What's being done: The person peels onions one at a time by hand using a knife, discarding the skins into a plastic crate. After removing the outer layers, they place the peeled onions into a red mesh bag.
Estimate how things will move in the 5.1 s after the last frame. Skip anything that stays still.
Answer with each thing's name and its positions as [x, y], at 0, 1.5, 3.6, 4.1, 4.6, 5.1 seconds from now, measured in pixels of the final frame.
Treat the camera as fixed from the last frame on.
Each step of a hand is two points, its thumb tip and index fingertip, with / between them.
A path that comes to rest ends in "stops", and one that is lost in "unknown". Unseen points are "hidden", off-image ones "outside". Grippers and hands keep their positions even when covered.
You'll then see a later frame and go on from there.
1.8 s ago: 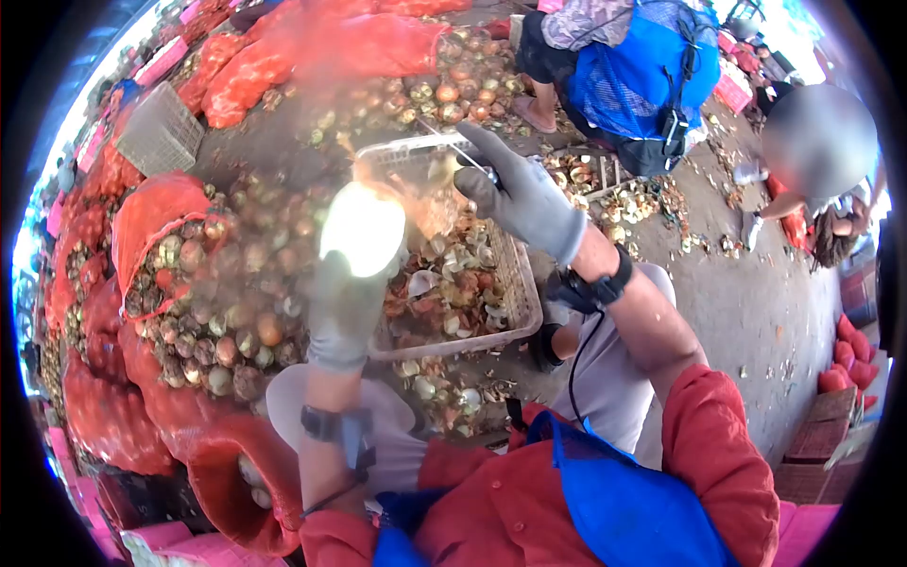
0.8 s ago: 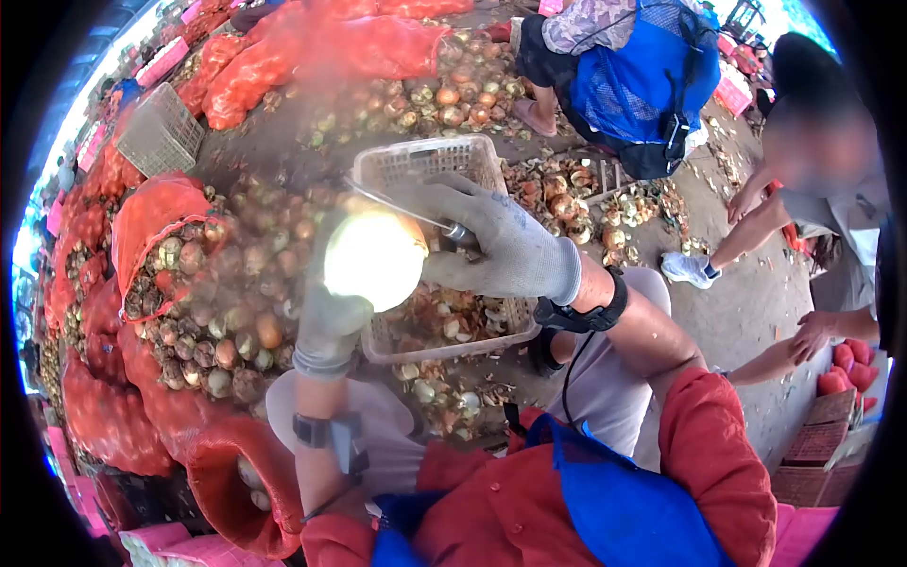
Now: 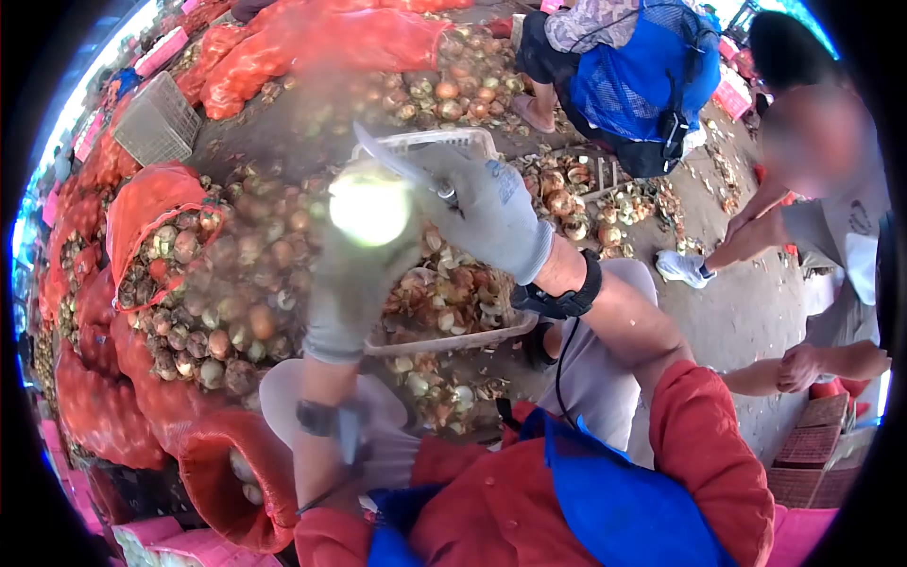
small curved knife: [411, 172] [432, 113] [442, 221] [432, 228] [369, 206] [432, 151]
pale, mostly peeled onion: [371, 204] [315, 223] hidden hidden hidden hidden
large brown-skinned onion: hidden hidden hidden hidden [252, 297] [369, 184]
left hand: [362, 222]/[386, 193] [341, 244]/[323, 189] [310, 392]/[311, 383] [317, 398]/[309, 391] [256, 326]/[268, 300] [390, 192]/[355, 143]
right hand: [426, 193]/[415, 160] [422, 166]/[389, 173] [442, 236]/[440, 212] [434, 242]/[429, 222] [372, 235]/[362, 219] [431, 170]/[420, 126]

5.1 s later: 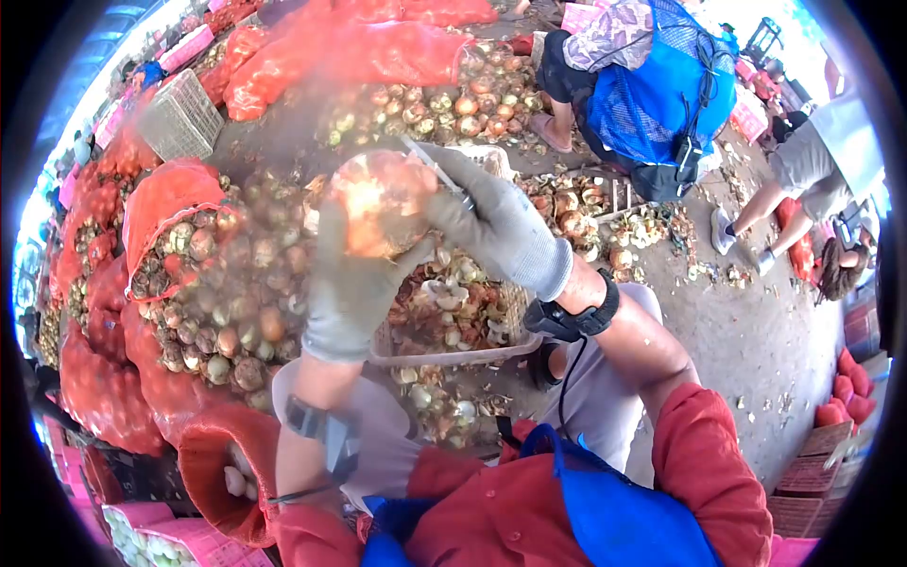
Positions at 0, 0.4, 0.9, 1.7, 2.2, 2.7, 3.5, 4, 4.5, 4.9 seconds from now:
small curved knife: [441, 174] [425, 218] [424, 236] [410, 255] [411, 243] [413, 230] [453, 205] [392, 218] [396, 241] [428, 207]
large brown-skinned onion: [381, 203] [374, 219] [358, 237] [377, 227] [343, 221] [404, 243] [376, 238] [373, 237] [383, 227] [362, 246]
left hand: [399, 212]/[369, 163] [382, 214]/[375, 188] [333, 237]/[357, 213] [343, 231]/[362, 230] [366, 221]/[361, 195] [405, 255]/[400, 213] [366, 264]/[368, 216] [376, 257]/[378, 210] [423, 269]/[390, 197] [396, 252]/[368, 208]
right hand: [438, 192]/[431, 150] [438, 239]/[440, 245] [430, 257]/[442, 288] [400, 264]/[403, 308] [415, 246]/[424, 265] [424, 247]/[410, 215] [449, 227]/[445, 234] [419, 246]/[408, 184] [427, 259]/[390, 212] [456, 187]/[431, 231]

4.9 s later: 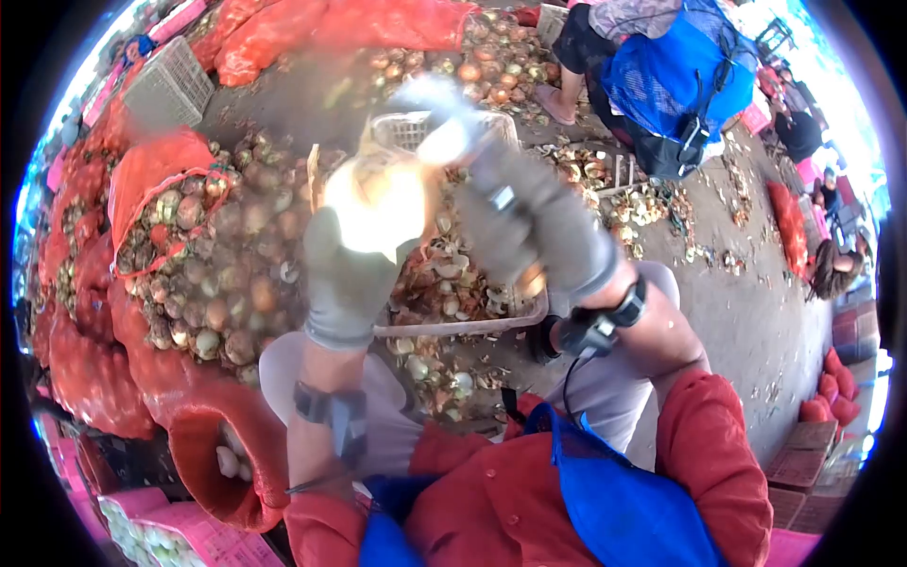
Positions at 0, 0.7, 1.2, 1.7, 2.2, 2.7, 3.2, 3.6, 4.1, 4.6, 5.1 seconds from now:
small curved knife: [465, 159] [395, 189] [424, 160] [440, 125] [463, 108] [488, 161] [417, 210] [422, 212] [456, 181] [391, 157] [402, 116]
large brown-skinned onion: [376, 204] [377, 199] [370, 196] [377, 193] [377, 206] [377, 195] [394, 197] [392, 218] [366, 223] [358, 186] [348, 175]
left hand: [413, 211]/[384, 162] [387, 188]/[393, 154] [430, 205]/[385, 154] [426, 195]/[404, 166] [414, 206]/[394, 174] [390, 209]/[394, 165] [399, 207]/[401, 174] [397, 244]/[380, 181] [371, 243]/[358, 190] [351, 209]/[363, 164] [397, 179]/[354, 130]
right hand: [499, 139]/[466, 187] [436, 217]/[417, 148] [452, 180]/[427, 161] [462, 168]/[481, 109] [474, 146]/[445, 137] [501, 176]/[499, 157] [463, 213]/[453, 197] [450, 214]/[457, 193] [457, 212]/[463, 211] [428, 208]/[420, 129] [433, 173]/[399, 114]

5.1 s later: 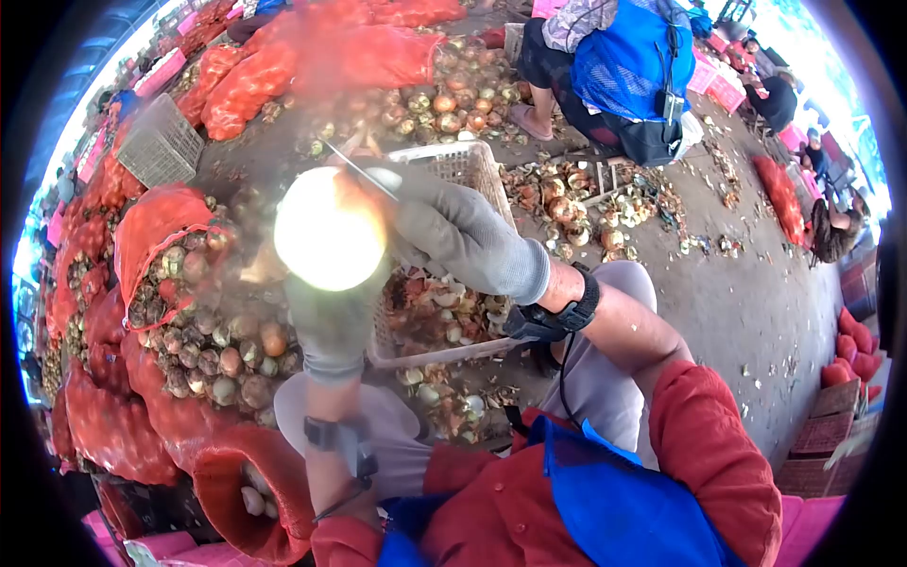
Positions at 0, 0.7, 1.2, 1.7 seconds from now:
small curved knife: [366, 174] [384, 174] [373, 176] [429, 130]
large brown-skinned onion: [330, 228] [343, 241] [339, 249] [370, 236]
left hand: [371, 227]/[331, 187] [388, 236]/[343, 196] [404, 232]/[365, 197] [439, 220]/[402, 180]
right hand: [397, 220]/[364, 171] [420, 197]/[379, 161] [416, 211]/[385, 192] [469, 175]/[443, 147]

